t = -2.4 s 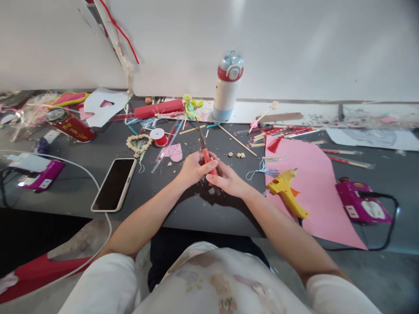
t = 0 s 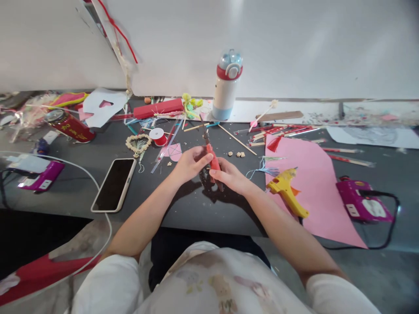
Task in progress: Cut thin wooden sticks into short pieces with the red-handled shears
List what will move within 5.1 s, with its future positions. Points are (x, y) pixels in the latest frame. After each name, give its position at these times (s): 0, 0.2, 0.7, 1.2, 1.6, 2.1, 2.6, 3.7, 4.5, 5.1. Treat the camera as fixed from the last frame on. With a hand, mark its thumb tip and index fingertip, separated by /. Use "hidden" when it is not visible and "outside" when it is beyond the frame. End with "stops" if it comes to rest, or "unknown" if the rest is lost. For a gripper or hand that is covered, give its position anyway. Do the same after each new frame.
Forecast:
red-handled shears: (210, 153) (207, 153) (205, 154) (207, 154) (200, 159) (201, 161) (205, 155) (205, 153) (201, 160) (200, 160)
thin wooden stick: (196, 127) (193, 129) (190, 131) (193, 129) (187, 136) (187, 137) (191, 132) (193, 131) (188, 136) (188, 136)
left hand: (212, 154)/(212, 153) (216, 158)/(215, 155) (215, 159)/(213, 158) (191, 141)/(188, 136) (183, 140)/(186, 142) (185, 140)/(184, 150) (192, 141)/(187, 147) (215, 162)/(205, 153) (184, 139)/(186, 141) (186, 138)/(185, 143)
right hand: (207, 170)/(210, 169) (205, 174)/(204, 169) (204, 176)/(203, 168) (205, 175)/(214, 169) (203, 183)/(212, 176) (203, 188)/(211, 176) (203, 178)/(212, 172) (205, 174)/(210, 169) (202, 185)/(211, 176) (201, 185)/(213, 177)

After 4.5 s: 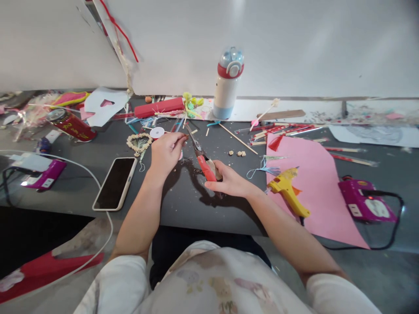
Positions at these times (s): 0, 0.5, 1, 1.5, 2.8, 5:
red-handled shears: (202, 159) (201, 159) (208, 151) (206, 151) hidden hidden
thin wooden stick: (189, 135) (188, 135) (196, 127) (194, 128) (188, 135) hidden
left hand: (185, 137)/(186, 140) (187, 137)/(186, 142) (212, 154)/(209, 153) (217, 160)/(214, 154) (187, 137)/(187, 139) (186, 133)/(181, 132)

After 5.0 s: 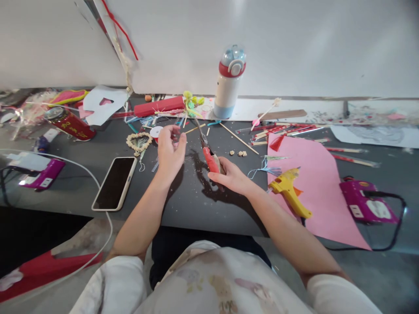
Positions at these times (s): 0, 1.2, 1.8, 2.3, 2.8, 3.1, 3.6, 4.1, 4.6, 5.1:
thin wooden stick: hidden (195, 128) (195, 126) (194, 128) (193, 128) (193, 129) (189, 134) (191, 132) (189, 133) (188, 134)
left hand: (187, 132)/(183, 131) (188, 137)/(185, 135) (218, 159)/(216, 155) (218, 159)/(215, 156) (200, 145)/(203, 146) (190, 142)/(190, 132) (190, 138)/(188, 133) (187, 139)/(188, 135) (185, 137)/(186, 136) (185, 137)/(185, 137)

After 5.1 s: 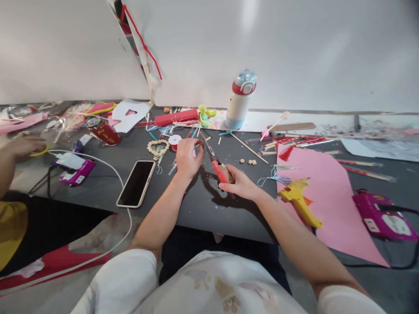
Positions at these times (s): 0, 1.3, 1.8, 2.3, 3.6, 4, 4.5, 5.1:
red-handled shears: (215, 164) (216, 164) (225, 154) (222, 157) (222, 158) (222, 159) (223, 156) (216, 164)
thin wooden stick: (204, 142) (206, 141) (212, 132) (210, 133) (211, 134) (211, 135) (212, 133) (206, 141)
left hand: (201, 145)/(201, 145) (204, 144)/(204, 148) (211, 148)/(206, 138) (233, 171)/(232, 161) (233, 167)/(230, 163) (233, 169)/(230, 164) (220, 156)/(220, 154) (203, 144)/(203, 145)
right hand: (216, 185)/(220, 176) (216, 188)/(227, 181) (220, 173)/(224, 170) (218, 177)/(220, 168) (219, 179)/(218, 157) (219, 181)/(219, 157) (220, 176)/(223, 169) (217, 189)/(225, 177)

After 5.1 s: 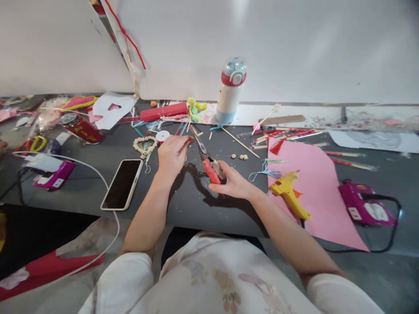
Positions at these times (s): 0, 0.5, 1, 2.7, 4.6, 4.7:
red-handled shears: (206, 161) (205, 162) (217, 149) hidden (234, 144) hidden
thin wooden stick: (195, 137) (195, 138) (204, 126) hidden hidden hidden
left hand: (191, 140)/(192, 141) (192, 142)/(193, 143) (216, 155)/(215, 155) (196, 141)/(192, 132) (196, 142)/(197, 138) (199, 145)/(201, 141)
right hand: (207, 187)/(216, 174) (207, 188)/(216, 176) (214, 171)/(213, 166) unknown

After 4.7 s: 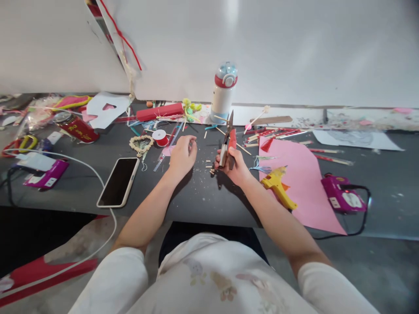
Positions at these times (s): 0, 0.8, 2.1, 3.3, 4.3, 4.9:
red-handled shears: hidden hidden (217, 146) (208, 149) (204, 154) (205, 151)
left hand: (194, 143)/(196, 140) (199, 151)/(203, 149) (195, 148)/(199, 147) (200, 146)/(205, 151) (212, 163)/(216, 156) (208, 155)/(207, 155)

